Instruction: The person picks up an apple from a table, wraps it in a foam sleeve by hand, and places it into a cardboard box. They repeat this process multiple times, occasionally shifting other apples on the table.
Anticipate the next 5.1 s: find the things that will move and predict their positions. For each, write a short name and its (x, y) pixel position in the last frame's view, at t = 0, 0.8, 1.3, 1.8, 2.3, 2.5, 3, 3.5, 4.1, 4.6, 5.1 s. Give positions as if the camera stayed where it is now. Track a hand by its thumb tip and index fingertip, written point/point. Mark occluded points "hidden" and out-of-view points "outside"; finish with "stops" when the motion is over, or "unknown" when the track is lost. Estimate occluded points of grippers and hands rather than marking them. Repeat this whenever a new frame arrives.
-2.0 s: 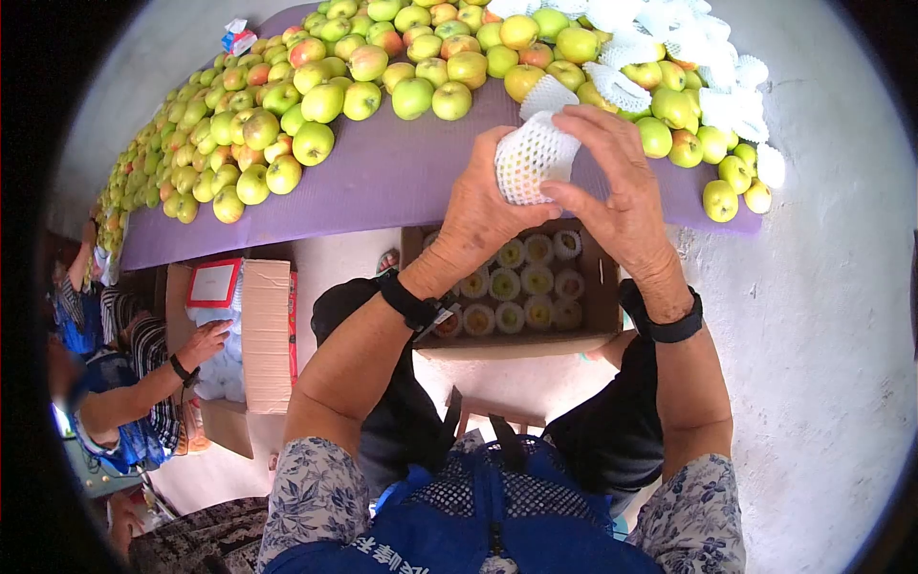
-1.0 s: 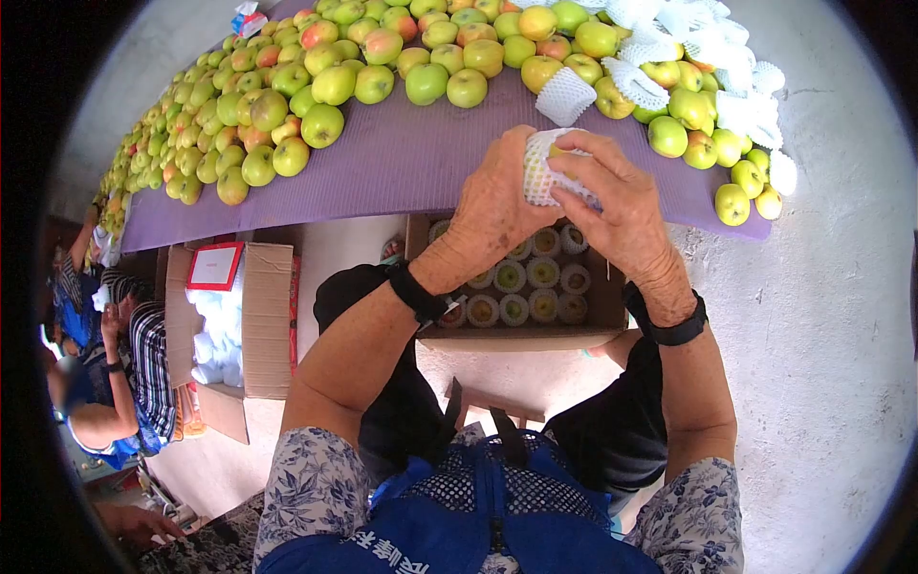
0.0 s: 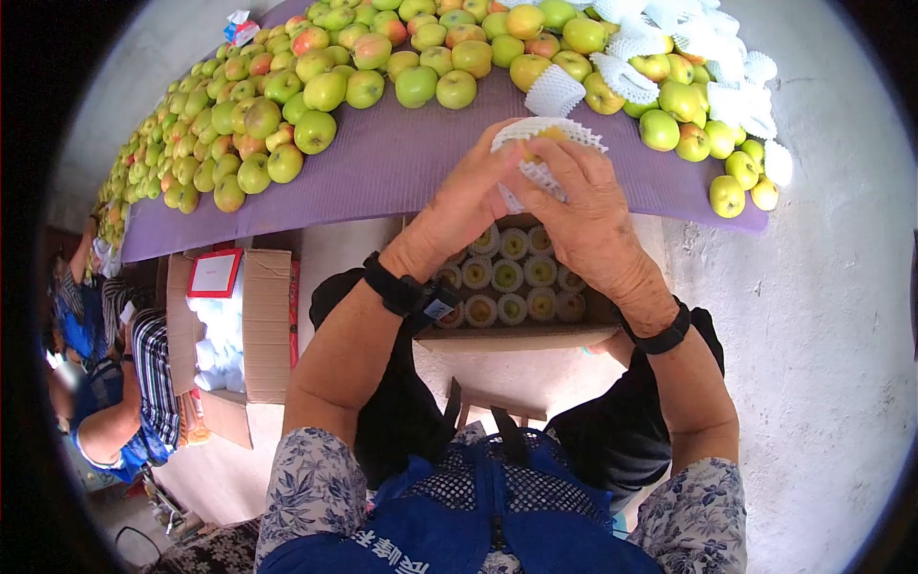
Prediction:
yellow-red apple: (546, 152) (511, 150) (536, 169) (546, 181) (551, 186) (554, 190) (544, 184) (532, 178) (555, 186) (547, 182) (516, 160)
white foam net sleeve: (546, 158) (507, 158) (530, 176) (543, 185) (552, 187) (552, 191) (544, 184) (532, 181) (555, 187) (548, 185) (516, 164)
left hand: (518, 148)/(536, 122) (470, 111)/(516, 122) (513, 126)/(538, 151) (519, 137)/(545, 160) (527, 145)/(546, 164) (533, 149)/(552, 159) (508, 132)/(538, 149) (509, 134)/(527, 150) (541, 155)/(553, 167) (525, 138)/(546, 150) (474, 119)/(518, 134)
right hand: (547, 206)/(517, 178) (532, 200)/(522, 177) (556, 179)/(552, 147) (575, 144)/(573, 134) (580, 140)/(572, 140) (577, 145)/(571, 147) (584, 139)/(569, 147) (560, 157)/(554, 157) (584, 145)/(581, 141) (581, 149)/(575, 157) (583, 129)/(584, 116)

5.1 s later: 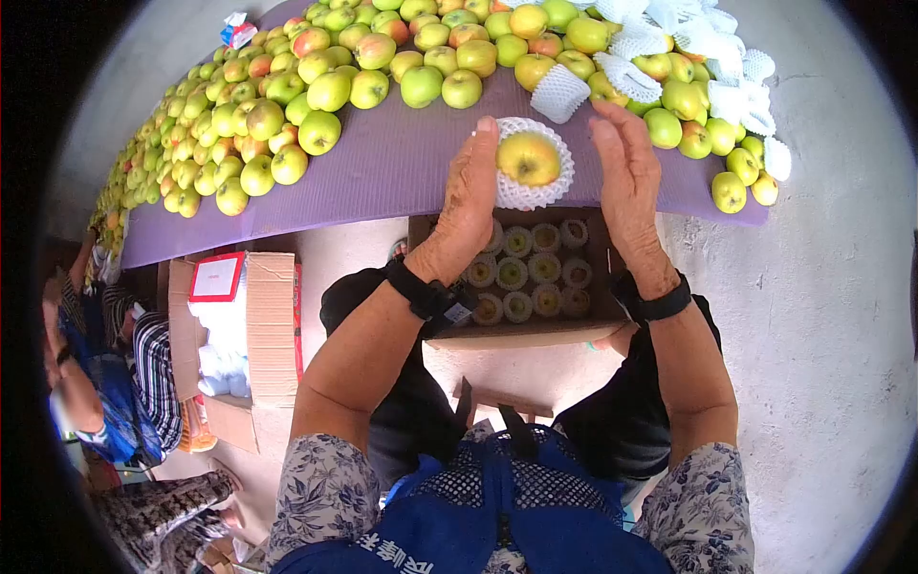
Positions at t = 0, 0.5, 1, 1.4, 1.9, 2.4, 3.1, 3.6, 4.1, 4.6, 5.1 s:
yellow-red apple: (528, 159) (535, 146) (521, 128) (539, 141) (542, 165) (548, 176) (555, 179) (543, 166) (551, 165) (546, 150) (534, 145)
white foam net sleeve: (528, 164) (533, 151) (519, 135) (537, 145) (541, 168) (548, 176) (555, 179) (546, 166) (551, 166) (550, 156) (535, 151)
left hand: (487, 118)/(528, 134) (494, 120)/(525, 124) (520, 140)/(503, 102) (543, 160)/(508, 106) (533, 159)/(512, 120) (558, 185)/(556, 138) (558, 184)/(561, 146) (549, 171)/(547, 134) (550, 167)/(556, 135) (524, 135)/(552, 126) (515, 133)/(541, 124)
right hand: (593, 128)/(593, 116) (509, 193)/(570, 106) (550, 169)/(591, 115) (558, 153)/(559, 124) (557, 170)/(566, 116) (599, 129)/(564, 128) (590, 140)/(584, 132) (589, 146)/(581, 149) (612, 140)/(605, 147) (609, 145)/(606, 141) (583, 155)/(576, 128)

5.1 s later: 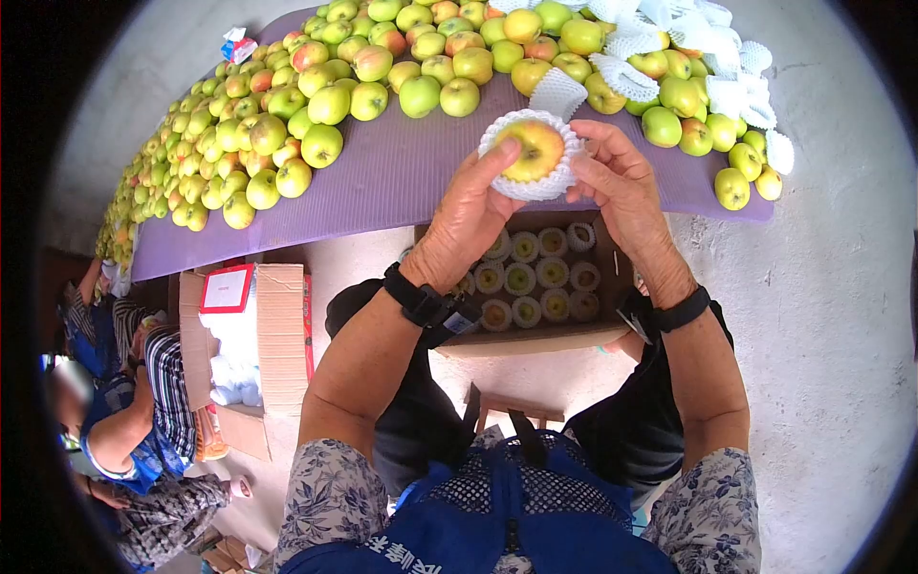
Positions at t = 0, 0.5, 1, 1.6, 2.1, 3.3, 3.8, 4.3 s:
yellow-red apple: (529, 151) (526, 149) (546, 170) (529, 187) (543, 196) (573, 309) (542, 254) (530, 246)
white foam net sleeve: (531, 156) (527, 154) (542, 173) (527, 190) (528, 196) (572, 310) (542, 256) (530, 248)
left hand: (508, 139)/(536, 129) (492, 127)/(527, 123) (525, 146)/(556, 145) (474, 133)/(540, 143) (512, 148)/(537, 157) (453, 117)/(491, 141) (419, 113)/(472, 140) (401, 124)/(462, 145)
right hand: (579, 158)/(571, 131) (564, 179)/(566, 135) (524, 227)/(563, 116) (516, 236)/(538, 136) (529, 249)/(521, 156) (568, 314)/(556, 285) (535, 251)/(542, 242) (525, 235)/(531, 233)

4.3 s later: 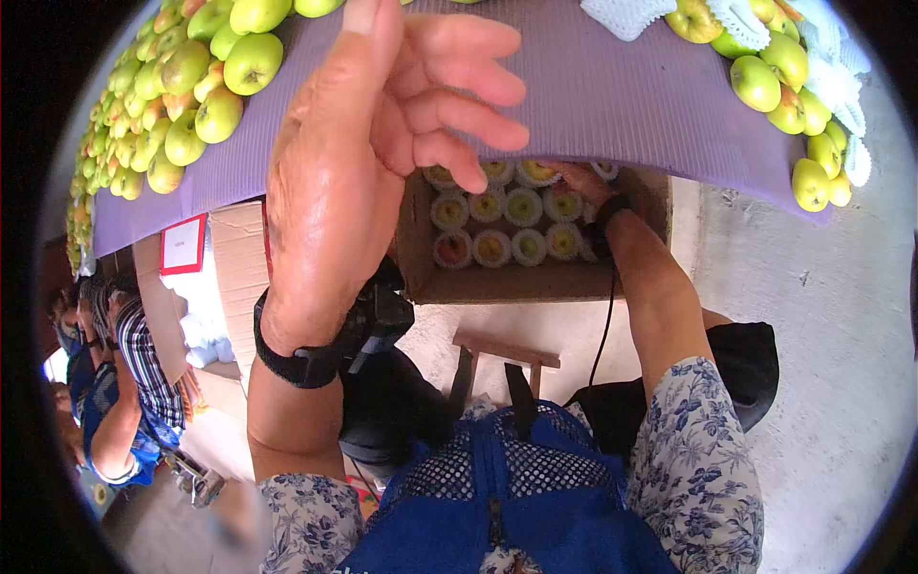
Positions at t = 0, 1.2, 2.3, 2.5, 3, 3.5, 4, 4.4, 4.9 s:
yellow-red apple: (539, 169) (535, 177) (556, 181) stops
white foam net sleeve: (539, 172) (535, 180) (557, 185) stops
white foam net sleeve: (627, 14) (627, 14) (627, 14) (627, 14) outside (603, 26) (584, 41) (614, 89) (588, 80)
left hand: (326, 9)/(473, 48) (427, 10)/(522, 76) (544, 16)/(574, 35) (551, 25)/(580, 43) (587, 43)/(597, 44) (606, 42)/(579, 16) (572, 21)/(570, 5) (592, 72)/(610, 66) (571, 69)/(581, 55)
right hand: (537, 160)/(543, 155) (536, 171)/(543, 159) (589, 237)/(580, 211) (669, 76)/(677, 23) (634, 28)/outside (658, 73)/(659, 32) (679, 87)/outside (695, 109)/(630, 47) (699, 95)/(618, 49)

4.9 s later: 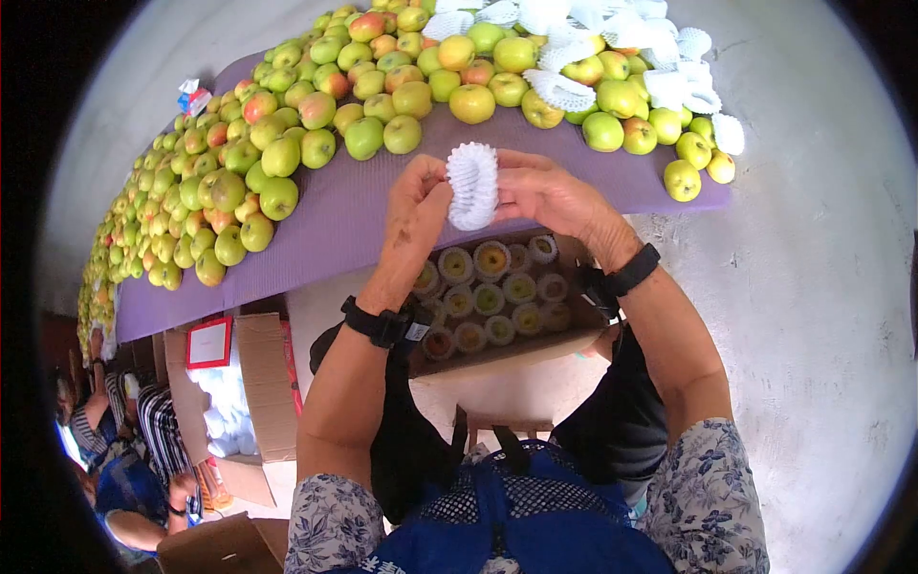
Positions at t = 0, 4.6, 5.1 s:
white foam net sleeve: (472, 187) (626, 428) (594, 413)
left hand: (451, 185)/(452, 177) (651, 404)/(649, 406) (610, 384)/(613, 386)
right hand: (496, 172)/(467, 167) (667, 379)/(661, 361) (659, 373)/(653, 354)

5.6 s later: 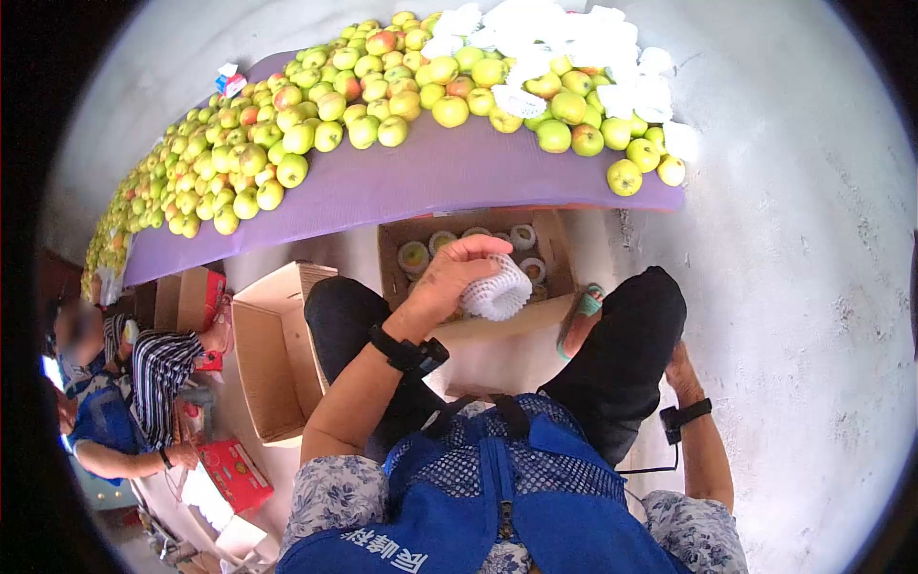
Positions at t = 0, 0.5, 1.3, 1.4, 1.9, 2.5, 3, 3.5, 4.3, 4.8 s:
white foam net sleeve: (496, 287) (535, 268) (487, 247) (481, 237) (482, 227) (487, 229) (523, 256) (531, 245) (482, 226) (469, 224)
yellow-green apple: (624, 178) (624, 178) (624, 178) (624, 178) (624, 178) (624, 178) (624, 178) (621, 179) (587, 169) (505, 225)
left hand: (497, 270)/(509, 255) (510, 259)/(537, 230) (465, 238)/(483, 210) (456, 227)/(475, 199) (461, 222)/(471, 196) (469, 216)/(470, 197) (517, 253)/(518, 238) (519, 231)/(525, 225) (470, 220)/(476, 203) (471, 219)/(476, 200)
right hand: (652, 344)/(650, 331) (602, 259)/(599, 234) (528, 109)/(527, 96) (518, 117)/(519, 106) (479, 207)/(471, 202) (494, 227)/(484, 203) (612, 161)/(610, 137) (627, 184)/(626, 159) (596, 186)/(589, 151) (521, 246)/(496, 200)

